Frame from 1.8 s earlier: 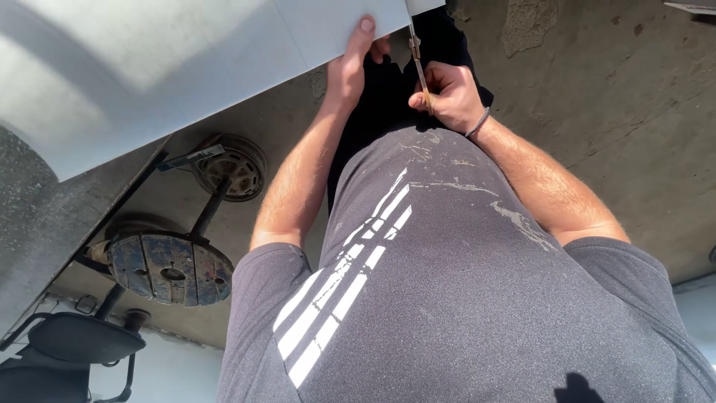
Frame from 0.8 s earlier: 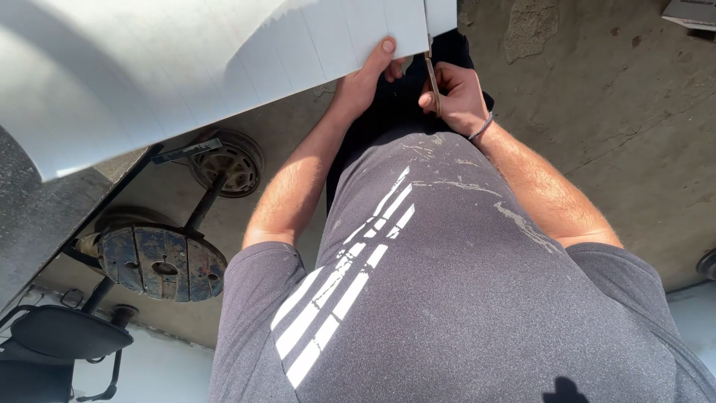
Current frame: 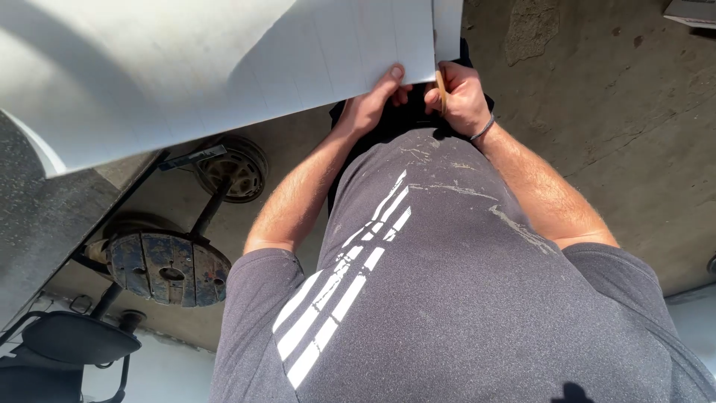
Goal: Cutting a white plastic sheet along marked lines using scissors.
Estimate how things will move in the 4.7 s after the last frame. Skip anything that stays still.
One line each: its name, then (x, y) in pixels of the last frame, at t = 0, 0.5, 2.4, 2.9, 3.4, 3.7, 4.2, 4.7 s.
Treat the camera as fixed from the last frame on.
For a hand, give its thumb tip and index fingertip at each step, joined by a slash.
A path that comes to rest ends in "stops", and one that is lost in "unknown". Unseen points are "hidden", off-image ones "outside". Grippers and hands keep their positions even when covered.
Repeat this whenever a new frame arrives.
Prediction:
large white plastic sheet: (213, 62) (237, 61) hidden hidden (185, 102) (181, 90) (223, 98) (231, 103)
brass-handled scissors: (437, 62) (444, 52) (416, 6) outside outside outside (451, 97) (415, 100)
left hand: (396, 78)/(408, 92) (402, 94)/(409, 110) unknown
right hand: (427, 92)/(427, 85) (434, 86)/(433, 84) (404, 59)/(415, 55) (386, 29)/(404, 29) outside outside (457, 145)/(449, 134) (418, 144)/(429, 139)

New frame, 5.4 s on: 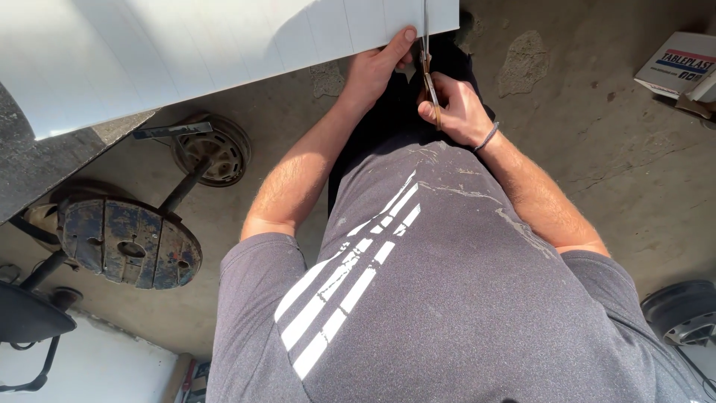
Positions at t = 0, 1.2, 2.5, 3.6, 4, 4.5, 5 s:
large white plastic sheet: (213, 45) (215, 54) (221, 36) (237, 29) (238, 28) (233, 26) (236, 21)
brass-handled scissors: (426, 62) (431, 59) (430, 54) (443, 69) (452, 66) (451, 62) (466, 46)
left hand: (409, 35)/(415, 45) (415, 30)/(422, 40) (385, 19)/(408, 35) (408, 50)/(411, 80) (408, 72)/(412, 87) (406, 73)/(408, 99) (410, 89)/(411, 111)
right hand: (416, 109)/(424, 103) (417, 110)/(429, 102) (416, 108)/(435, 105) (432, 99)/(432, 96) (439, 93)/(432, 85) (436, 93)/(435, 88) (452, 75)/(455, 87)

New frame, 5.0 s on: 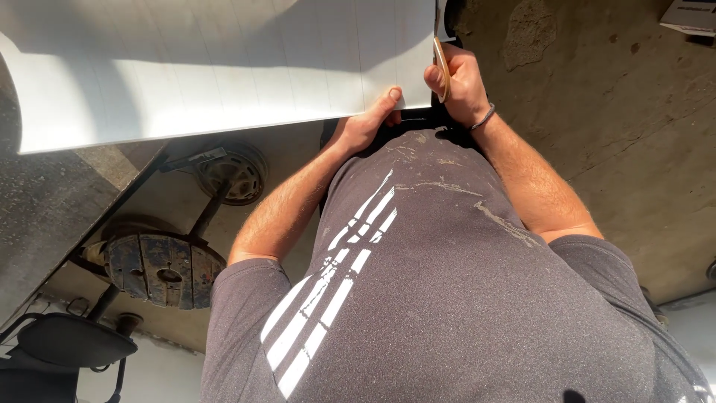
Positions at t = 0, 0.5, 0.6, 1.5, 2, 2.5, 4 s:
large white plastic sheet: (213, 62) (217, 60) (216, 60) (221, 39) (197, 43) (198, 50) (224, 42)
brass-handled scissors: (437, 40) (438, 44) (438, 45) (424, 18) (412, 25) (419, 24) outside
left hand: (390, 93)/(398, 112) (391, 96)/(400, 113) (391, 96)/(403, 109) (373, 74)/(393, 106) (362, 73)/(383, 95) (349, 76)/(382, 96) (386, 63)/(409, 80)
right hand: (426, 72)/(436, 81) (424, 77)/(424, 75) (423, 78)/(426, 77) (420, 76)/(428, 76) (422, 72)/(420, 87) (426, 68)/(429, 84) outside

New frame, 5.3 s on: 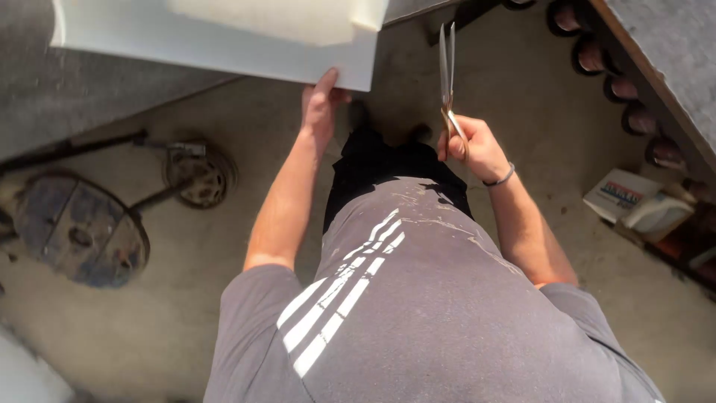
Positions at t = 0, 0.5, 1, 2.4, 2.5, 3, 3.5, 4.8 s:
large white plastic sheet: (218, 31) (347, 57) (228, 28) (221, 37) (221, 37) (222, 39) (216, 37) (245, 43)
brass-handled scissors: (446, 103) (381, 129) (399, 111) (400, 117) (400, 116) (402, 116) (402, 118) (402, 126)
left hand: (331, 73)/(337, 70) (332, 57)/(346, 67) (381, 79)/(390, 90) (393, 90)/(397, 101) (394, 90)/(398, 100) (395, 90)/(400, 102) (393, 93)/(399, 106) (395, 114)/(395, 126)
right hand: (452, 145)/(442, 146) (383, 164)/(395, 164) (388, 144)/(393, 152) (385, 149)/(391, 152) stops

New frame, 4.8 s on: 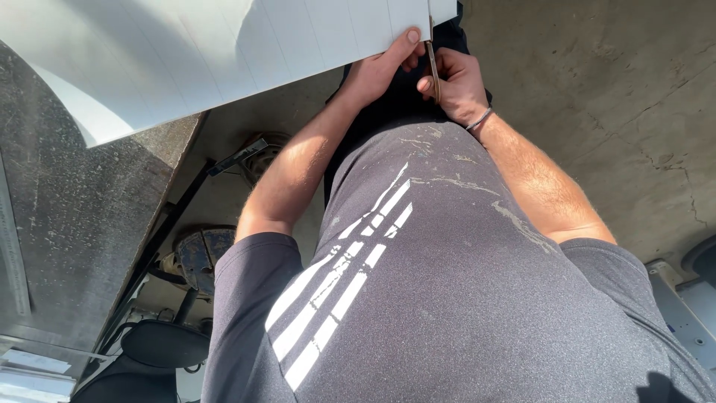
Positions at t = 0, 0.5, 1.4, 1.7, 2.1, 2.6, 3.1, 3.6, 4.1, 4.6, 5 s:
large white plastic sheet: (218, 47) (229, 39) (227, 40) (236, 39) (234, 40) (243, 38) (252, 35) (244, 27) (234, 31) (205, 68) (195, 94)
brass-handled scissors: (431, 43) (441, 30) (438, 27) (447, 25) (447, 25) (451, 14) (445, 11) (441, 1) outside outside outside
left hand: (415, 35)/(422, 49) (421, 52)/(427, 73) (418, 52)/(421, 81) (425, 76)/(428, 94) (423, 75)/(424, 97) (427, 81)/(425, 105) (422, 76)/(427, 105) (416, 70)/(424, 97) (410, 73)/(427, 108) outside outside
right hand: (417, 85)/(427, 79) (427, 79)/(430, 69) (423, 77)/(430, 70) (439, 63)/(434, 64) (433, 62)/(439, 69) (439, 50)/(440, 57) (434, 50)/(443, 59) (435, 66)/(439, 56) (430, 67)/(442, 59) (409, 56)/(418, 44) (371, 50)/(385, 23)

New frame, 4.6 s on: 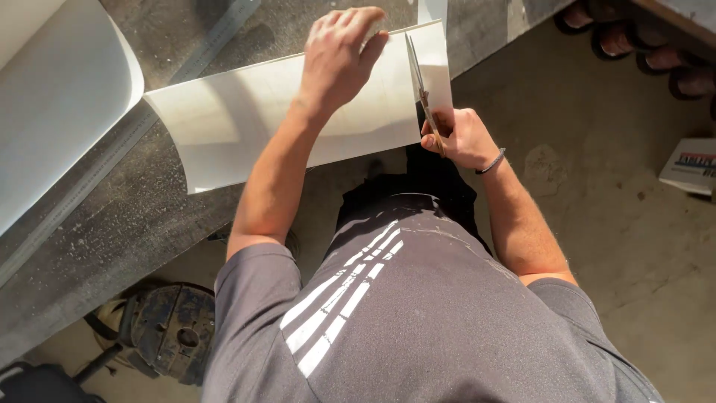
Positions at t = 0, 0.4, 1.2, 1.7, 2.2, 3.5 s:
large white plastic sheet: (285, 112) (271, 126) (232, 180) stops
brass-handled scissors: (424, 98) (401, 74) (449, 39) (453, 113) (438, 162) (423, 183)
narrow white plastic strip: hidden hidden (365, 76) (364, 1) (351, 0) (351, 0)
left hand: (386, 36)/(382, 31) (377, 42)/(373, 59) (336, 76)/(336, 39) outside (426, 212)/(448, 195) (425, 185)/(420, 192)
right hand: (423, 141)/(429, 136) (398, 130)/(411, 116) (446, 101)/(428, 89) (433, 160)/(422, 153) (444, 227)/(401, 203) (468, 288)/(466, 273)

